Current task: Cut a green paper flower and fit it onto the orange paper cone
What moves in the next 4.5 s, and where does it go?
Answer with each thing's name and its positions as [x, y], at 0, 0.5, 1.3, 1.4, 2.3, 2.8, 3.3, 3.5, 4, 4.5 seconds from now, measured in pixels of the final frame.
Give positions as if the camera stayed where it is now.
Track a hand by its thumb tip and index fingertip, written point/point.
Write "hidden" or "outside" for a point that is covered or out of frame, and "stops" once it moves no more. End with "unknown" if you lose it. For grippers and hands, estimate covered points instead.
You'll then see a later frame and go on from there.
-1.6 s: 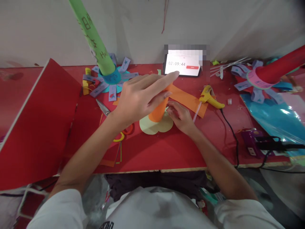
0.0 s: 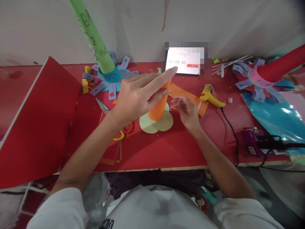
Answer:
left hand: [163, 89]/[175, 72] [167, 91]/[178, 75] [160, 90]/[173, 73] [157, 92]/[171, 72] [164, 88]/[173, 75] [163, 88]/[168, 80] [161, 87]/[174, 73] [164, 87]/[175, 74] stops
right hand: [177, 102]/[173, 100] [175, 102]/[173, 100] [176, 103]/[171, 103] [175, 103]/[171, 104] [173, 105]/[169, 106] [171, 106]/[167, 107] [174, 103]/[170, 103] [213, 81]/[212, 81] [209, 91]/[219, 92] unknown

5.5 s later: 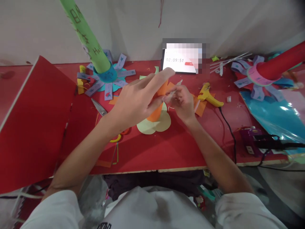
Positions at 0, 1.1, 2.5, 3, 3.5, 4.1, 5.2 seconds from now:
white pen: [173, 90] [170, 101] [169, 103] [169, 104] [168, 108] [167, 112] [172, 110]
left hand: [161, 96]/[173, 76] [162, 95]/[163, 77] [163, 96]/[165, 79] unknown
right hand: [170, 95]/[167, 91] [165, 101]/[164, 105] [161, 105]/[162, 108] [164, 108]/[164, 109] [165, 111]/[164, 113] [163, 114]/[163, 117] [168, 110]/[166, 112]

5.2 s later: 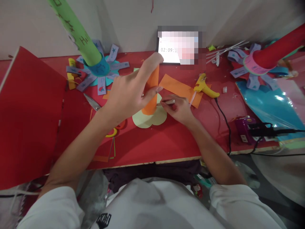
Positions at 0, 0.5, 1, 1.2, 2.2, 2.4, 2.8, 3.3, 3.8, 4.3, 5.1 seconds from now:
white pen: [167, 102] [165, 106] [165, 108] [164, 109] [164, 110] [167, 106] [164, 107] [162, 111] [161, 112] [159, 114] [156, 117]
right hand: [163, 103]/[161, 104] [161, 106]/[160, 109] [161, 109]/[159, 112] [160, 110]/[159, 113] [160, 111]/[158, 114] [162, 107]/[161, 109] [159, 108]/[159, 111] [156, 112]/[156, 114] [155, 113]/[154, 115] [154, 114]/[154, 116] [150, 117]/[148, 117]

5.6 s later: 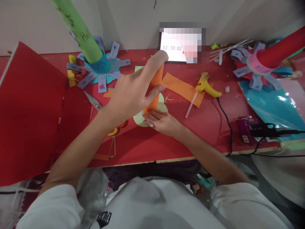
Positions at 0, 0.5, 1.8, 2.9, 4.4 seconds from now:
orange paper cone: [154, 87] [154, 87] [154, 87] [154, 88] [137, 61]
white pen: [150, 122] [148, 123] [153, 123] [162, 114] [178, 95]
left hand: [163, 86]/[164, 63] [161, 88]/[164, 64] [160, 86]/[162, 65] [160, 85]/[161, 63] [145, 64]/[139, 14]
right hand: [146, 120]/[143, 118] [146, 121]/[143, 118] [150, 121]/[149, 121] [158, 114]/[156, 117] [174, 93]/[170, 96]

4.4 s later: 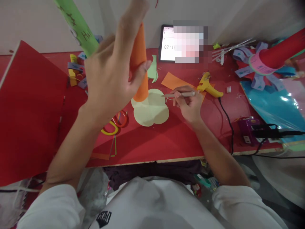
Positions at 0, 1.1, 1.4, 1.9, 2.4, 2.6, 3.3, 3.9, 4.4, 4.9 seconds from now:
orange paper cone: [139, 60] [97, 78] stops
light green paper flower: [151, 108] [149, 108] [154, 105] [157, 105] [156, 107] stops
white pen: [179, 95] [164, 98] [175, 90] [181, 86] [168, 92] [169, 93] [167, 99] [167, 96] [165, 97] [164, 98]
right hand: [175, 92]/[171, 95] [159, 110]/[157, 111] [165, 102]/[163, 102] [175, 94]/[168, 88] [166, 95]/[160, 90] [164, 93]/[163, 96] [162, 94]/[155, 93] [157, 96]/[163, 98] [157, 99]/[162, 99] [156, 100]/[161, 100]

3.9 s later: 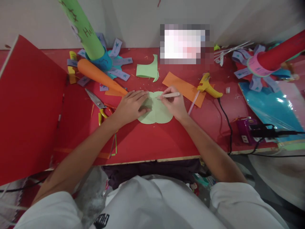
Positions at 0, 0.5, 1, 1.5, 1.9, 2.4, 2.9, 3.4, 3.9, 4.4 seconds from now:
white pen: [168, 95] [166, 96] [165, 97] [163, 99] [162, 99] [162, 100] [162, 100] stops
right hand: [159, 95]/[164, 97] [159, 98]/[164, 98] [157, 99]/[163, 99] [155, 100]/[161, 101] [153, 100]/[159, 101] [152, 102]/[158, 102] [151, 103]/[157, 104] [152, 105]/[157, 105] [152, 106]/[158, 106] [153, 108]/[159, 107]

